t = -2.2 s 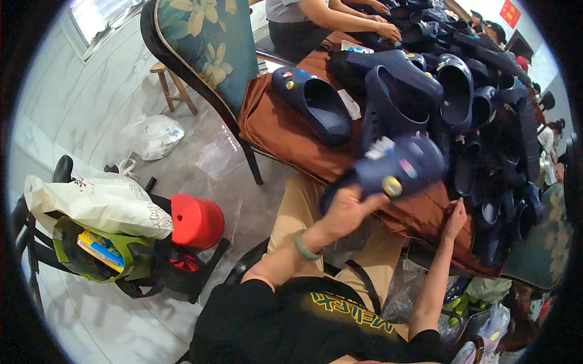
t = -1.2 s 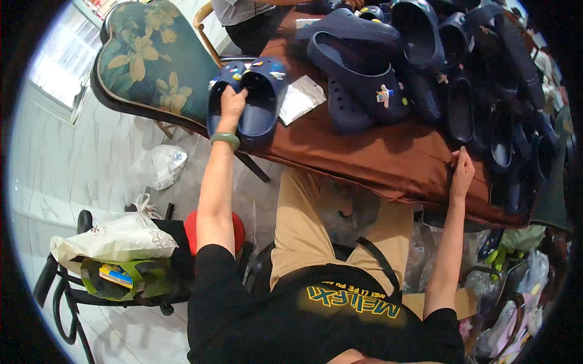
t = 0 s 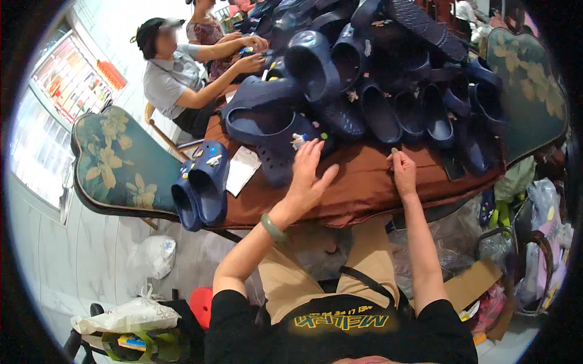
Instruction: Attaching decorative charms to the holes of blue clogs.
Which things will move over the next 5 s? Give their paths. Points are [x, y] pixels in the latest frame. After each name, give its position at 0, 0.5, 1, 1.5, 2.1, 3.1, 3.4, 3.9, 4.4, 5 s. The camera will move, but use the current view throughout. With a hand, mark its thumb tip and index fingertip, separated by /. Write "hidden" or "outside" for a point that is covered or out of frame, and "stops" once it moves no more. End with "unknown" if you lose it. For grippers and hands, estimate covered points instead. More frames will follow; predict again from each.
navy clog with bunny charm: [312, 66] [312, 66] [313, 66] [340, 193] [340, 185] [338, 188] [337, 188] [335, 188] [331, 190] [329, 189]
white long-eared bunny charm: hidden hidden hidden [361, 169] [353, 161] [348, 162] hidden hidden hidden [403, 163]
small pale figure charm: hidden hidden hidden [383, 191] [377, 179] hidden hidden hidden [374, 181] hidden
left hand: [330, 166]/[320, 141] [336, 99]/[339, 94] [319, 92]/[319, 85] [283, 205]/[294, 186] [358, 184]/[356, 179] [350, 186]/[355, 178] [348, 185]/[352, 181] [356, 181]/[362, 176] [355, 184]/[360, 179] [353, 178]/[358, 175]
right hand: [394, 150]/[390, 161] [396, 150]/[392, 161] [391, 151]/[388, 161] [414, 142]/[396, 140] [377, 169]/[373, 150] [344, 168]/[339, 161] [335, 156]/[336, 154] [361, 130]/[359, 131] [396, 154]/[404, 146] [372, 172]/[368, 162]

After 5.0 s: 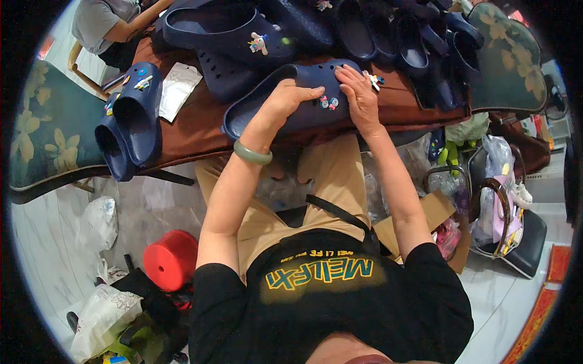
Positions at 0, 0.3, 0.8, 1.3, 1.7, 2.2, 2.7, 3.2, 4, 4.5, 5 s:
white long-eared bunny charm: [373, 80] [373, 80] [373, 80] [373, 80] [373, 80] [373, 80] [373, 80] [373, 80] [369, 68] [333, 69] [330, 104]
left hand: [323, 88]/[326, 86] [323, 88]/[326, 86] [323, 80]/[326, 79] [325, 80]/[326, 79] [324, 81]/[325, 80] [322, 85]/[326, 84] [323, 76]/[323, 79] [322, 76]/[324, 79] [323, 76]/[331, 82] [329, 89]/[332, 84] [330, 88]/[334, 89]
right hand: [341, 85]/[337, 74] [343, 84]/[343, 77] [342, 71]/[339, 67] [337, 73]/[342, 57] [363, 62]/[368, 63] [335, 100]/[336, 85] [327, 87]/[330, 80] [337, 88]/[342, 83] [372, 72]/[374, 65] [340, 76]/[338, 62] [334, 111]/[338, 98]

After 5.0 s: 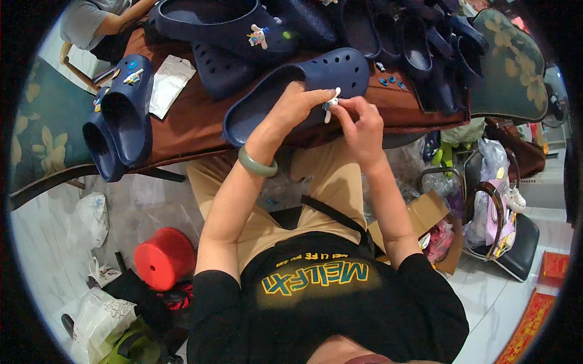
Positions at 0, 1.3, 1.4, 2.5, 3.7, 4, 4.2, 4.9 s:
small pale figure charm: [380, 66] [380, 66] [380, 66] [380, 66] [327, 64] stops
left hand: [334, 88]/[337, 88] [337, 93]/[342, 85] [337, 94]/[341, 87] [331, 99]/[338, 81] [331, 108]/[336, 97] [332, 99]/[336, 93] stops
right hand: [335, 111]/[340, 97] [335, 104]/[355, 84] [334, 103]/[354, 85] [372, 84]/[371, 84] [343, 74]/[332, 64] [335, 78]/[330, 65] [366, 60]/[363, 55] [383, 79]/[385, 72]

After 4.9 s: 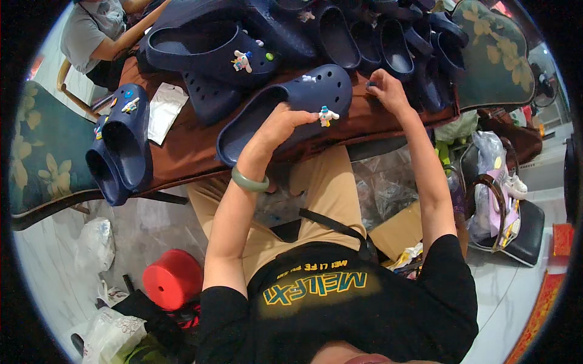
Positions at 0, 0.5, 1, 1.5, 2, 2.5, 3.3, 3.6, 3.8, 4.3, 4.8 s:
small pink and blue charm: [369, 86] [332, 68] [327, 74] stops
small pink and blue charm: hidden hidden hidden hidden [380, 87] [375, 90] [337, 99] [336, 97] [339, 98] stops
small pink and blue charm: hidden hidden hidden hidden [386, 91] [386, 91] [386, 91] [386, 91] [385, 91] [383, 92] [345, 81]
right hand: [368, 87]/[369, 80] [335, 72]/[333, 64] [338, 81]/[331, 73] [340, 85]/[330, 76] [392, 80]/[390, 76] [373, 87]/[378, 83] [351, 112]/[342, 100] [349, 111]/[340, 102] [362, 99]/[357, 92] [385, 92]/[387, 89] [352, 85]/[350, 78]

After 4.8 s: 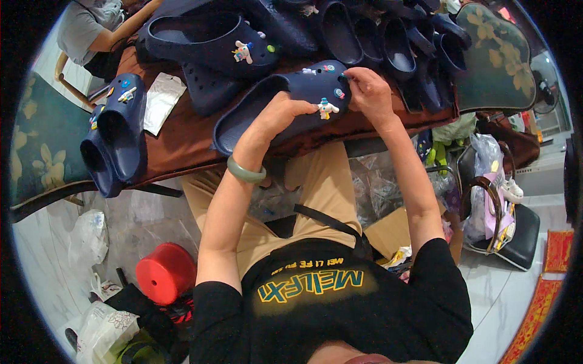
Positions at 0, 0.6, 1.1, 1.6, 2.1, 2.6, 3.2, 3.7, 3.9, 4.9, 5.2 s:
navy clog with bunny charm: [283, 107] [277, 107] [277, 108] [209, 166] [129, 110] [157, 96] [159, 101] stops
navy clog with lettering charm: hidden hidden outside outside outside outside outside outside outside [296, 105] [296, 105]
white long-eared bunny charm: [327, 108] [331, 111] [330, 104] [257, 154] [132, 67] hidden hidden hidden hidden hidden hidden
small pale figure charm: [309, 71] [310, 73] [311, 68] [221, 109] [99, 75] hidden hidden hidden hidden hidden hidden
small pink and blue charm: [329, 68] [328, 69] [326, 67] [247, 89] [108, 59] hidden hidden hidden hidden hidden hidden
small pink and blue charm: [339, 93] [338, 94] [337, 91] [273, 124] [129, 55] hidden hidden hidden hidden hidden hidden
small pink and blue charm: [344, 75] [340, 81] [339, 78] [262, 105] [113, 56] hidden hidden hidden hidden hidden hidden
blue and white lettering charm: hidden hidden hidden hidden hidden hidden outside outside outside [333, 107] [333, 108]
left hand: [314, 107]/[319, 94] [326, 109]/[328, 107] [324, 103]/[322, 102] [231, 161]/[237, 130] [139, 83]/[142, 93] [181, 98]/[175, 103] [301, 17]/[292, 2] [296, 8]/outside [276, 39]/[268, 14] [313, 85]/[318, 91] [309, 85]/[314, 91]
right hand: [351, 79]/[349, 72] [357, 92]/[343, 82] [358, 91]/[341, 78] [354, 83]/[351, 74] [339, 90]/[335, 83] [339, 92]/[336, 87] [335, 96]/[333, 90] [334, 97]/[333, 89] [334, 97]/[332, 90] [338, 77]/[336, 73] [338, 71]/[333, 67]

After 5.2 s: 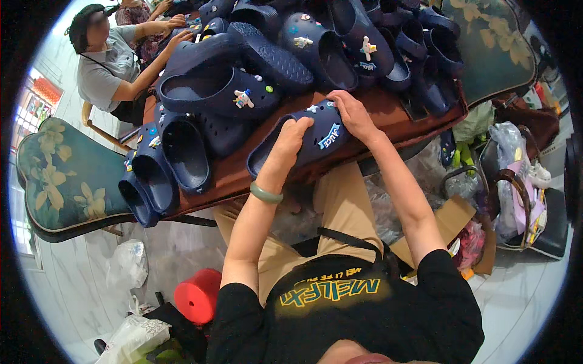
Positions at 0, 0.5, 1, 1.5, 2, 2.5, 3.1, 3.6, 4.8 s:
left hand: [309, 118]/[316, 121] [312, 122]/[318, 122] [319, 126]/[323, 121] [316, 125]/[320, 123] [322, 136]/[323, 129] [319, 131]/[324, 127] [317, 125]/[325, 126] [312, 112]/[324, 134] [327, 143]/[327, 130]
right hand: [335, 98]/[331, 95] [326, 98]/[326, 98] [318, 110]/[310, 102] [295, 100]/[305, 105] [330, 108]/[329, 100] [335, 144]/[329, 126] [338, 141]/[341, 133] [342, 142]/[343, 136] [335, 134]/[343, 127]

